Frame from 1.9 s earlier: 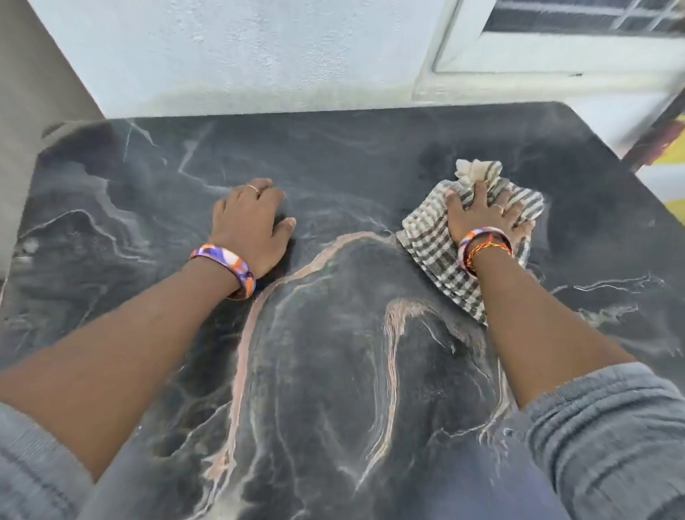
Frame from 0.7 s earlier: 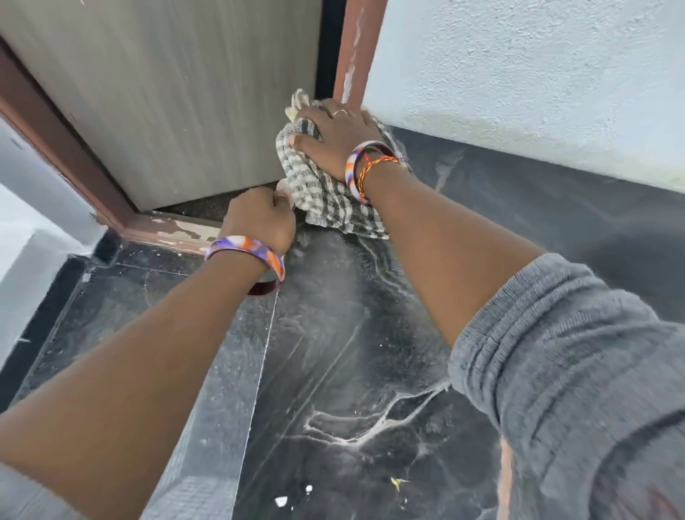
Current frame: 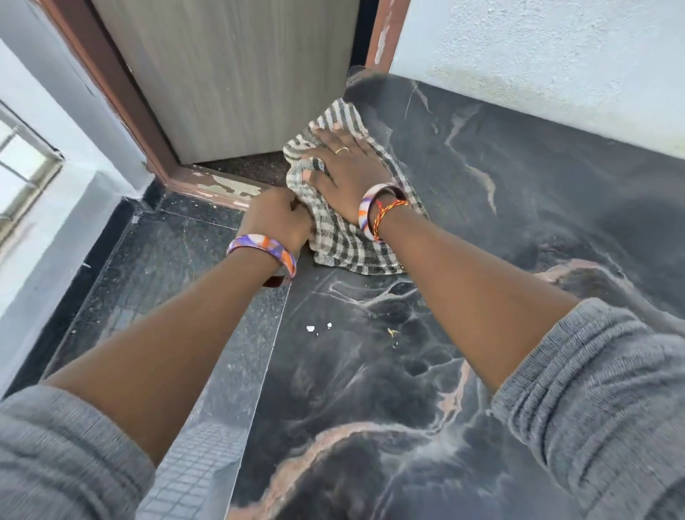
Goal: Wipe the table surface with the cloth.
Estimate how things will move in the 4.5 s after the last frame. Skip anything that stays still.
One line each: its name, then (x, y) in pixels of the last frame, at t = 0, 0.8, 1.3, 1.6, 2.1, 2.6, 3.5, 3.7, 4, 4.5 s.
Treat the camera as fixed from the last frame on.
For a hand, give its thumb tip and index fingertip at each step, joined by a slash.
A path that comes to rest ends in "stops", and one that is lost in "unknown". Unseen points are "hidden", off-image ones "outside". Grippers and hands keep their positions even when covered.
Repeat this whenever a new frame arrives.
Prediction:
checkered cloth: (348, 198) (528, 325) (318, 329) (277, 452) outside outside (438, 407) (476, 314) (506, 207) (493, 161)
left hand: (291, 207)/(292, 224) (261, 309)/(265, 308) (235, 359)/(241, 387) (173, 375)/(174, 395) (340, 455)/(354, 427) (337, 423)/(352, 398) (390, 296)/(394, 271) (441, 232)/(441, 205) (482, 162)/(474, 141) (358, 116)/(341, 102)
right hand: (307, 169)/(301, 148) (518, 289)/(542, 262) (277, 313)/(278, 269) (218, 433)/(219, 383) outside outside (432, 345)/(468, 306) (470, 254)/(498, 225) (502, 161)/(522, 140) (467, 114)/(484, 92)

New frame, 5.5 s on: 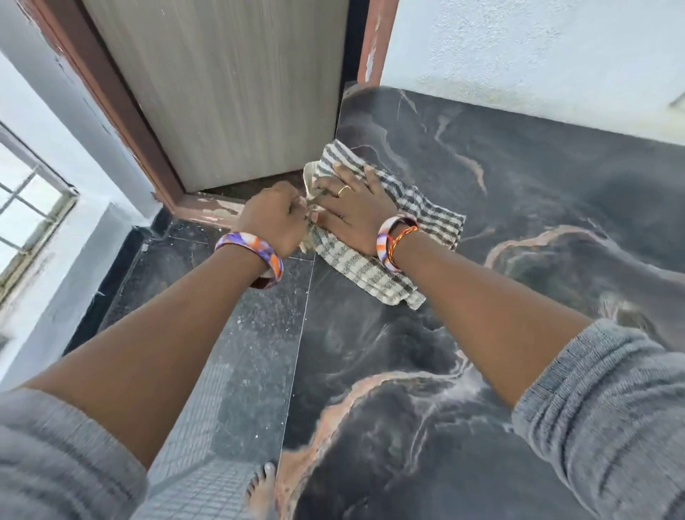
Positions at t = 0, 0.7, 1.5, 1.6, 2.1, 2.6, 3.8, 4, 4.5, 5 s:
checkered cloth: (375, 225) (363, 475) outside outside outside outside outside outside outside outside
left hand: (294, 198)/(290, 210) (344, 318)/(337, 294) outside/(677, 439) outside outside outside outside outside (682, 190)/(662, 186) outside/(671, 209)
right hand: (313, 208)/(308, 198) (277, 457)/(260, 407) outside outside outside outside outside outside (679, 170)/(673, 150) outside/(680, 184)

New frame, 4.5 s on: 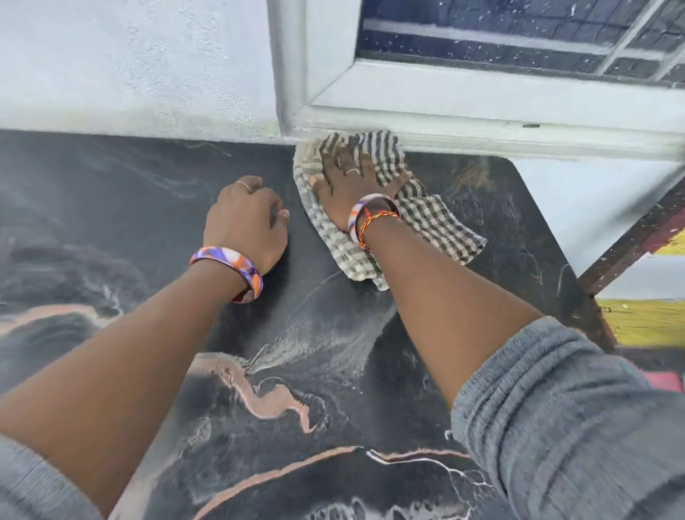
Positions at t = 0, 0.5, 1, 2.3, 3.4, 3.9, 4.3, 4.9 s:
checkered cloth: (375, 209) (343, 250) (562, 370) outside outside outside (321, 369) (333, 221)
left hand: (278, 209)/(275, 204) (250, 252)/(253, 239) (330, 298)/(334, 277) outside outside outside (72, 306)/(92, 274) (85, 197)/(92, 178)
right hand: (319, 176)/(325, 151) (297, 232)/(298, 197) (546, 331)/(575, 312) outside outside outside/(178, 477) (282, 298)/(330, 268) (297, 176)/(326, 158)

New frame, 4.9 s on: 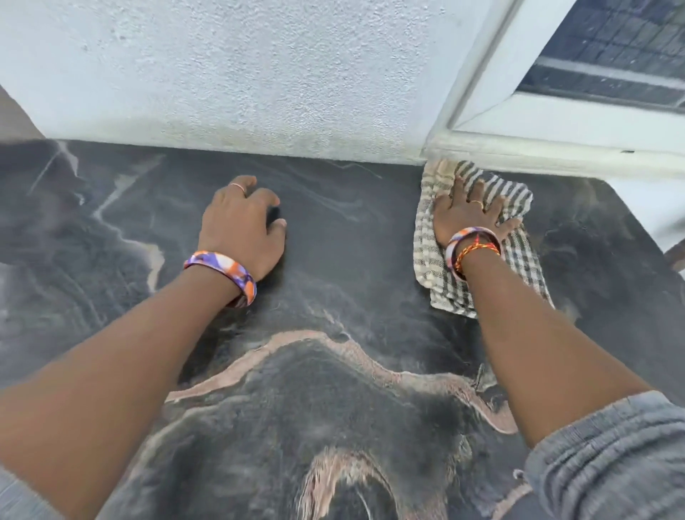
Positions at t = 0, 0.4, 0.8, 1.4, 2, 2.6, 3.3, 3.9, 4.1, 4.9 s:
checkered cloth: (473, 238) (326, 220) (147, 203) outside (161, 420) outside outside outside outside outside
left hand: (275, 217)/(271, 197) (151, 213)/(147, 191) outside outside outside outside outside outside outside unknown
right hand: (444, 196)/(461, 178) (265, 176)/(290, 151) (51, 172)/(74, 135) outside (74, 424)/(98, 350) outside outside outside outside outside

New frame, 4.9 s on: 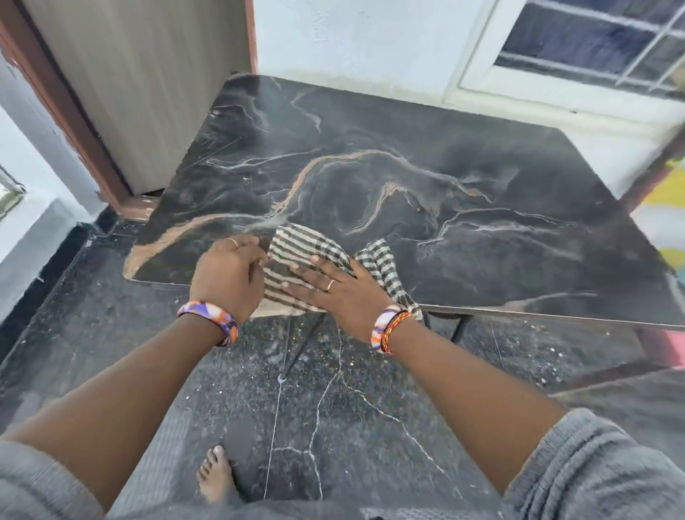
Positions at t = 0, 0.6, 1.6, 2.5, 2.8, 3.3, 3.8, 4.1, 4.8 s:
checkered cloth: (332, 273) (551, 300) (662, 311) (557, 163) (555, 156) (454, 142) (547, 200) (606, 276) (399, 260)
left hand: (250, 264)/(261, 261) (496, 256)/(500, 261) (575, 201)/(577, 209) (533, 146)/(529, 144) (498, 139)/(497, 137) (424, 125)/(418, 133) (452, 159)/(453, 161) (470, 193)/(464, 200) (338, 187)/(339, 190)
right hand: (340, 299)/(284, 278) (525, 322)/(529, 277) (657, 265)/(679, 276) (559, 139)/(566, 131) (533, 135)/(532, 125) (424, 130)/(418, 117) (532, 184)/(536, 171) (592, 253)/(605, 244) (382, 255)/(370, 238)

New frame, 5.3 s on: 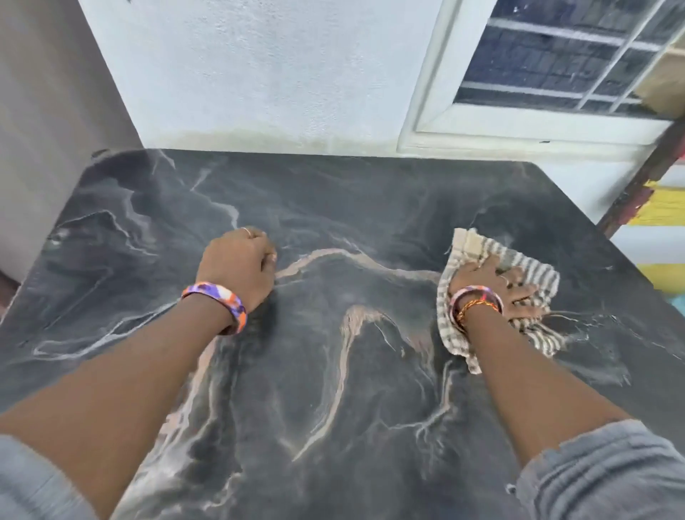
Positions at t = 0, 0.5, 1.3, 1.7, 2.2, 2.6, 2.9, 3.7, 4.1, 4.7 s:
checkered cloth: (495, 295) (381, 194) (118, 245) (53, 471) outside (439, 508) (595, 475) outside outside outside
left hand: (267, 253)/(267, 254) (201, 192)/(208, 192) outside/(6, 262) outside outside outside/(389, 503) outside/(566, 462) outside outside outside
right hand: (470, 264)/(494, 255) (355, 173)/(372, 161) (47, 261)/(26, 242) outside outside outside (579, 511)/(561, 436) outside outside outside

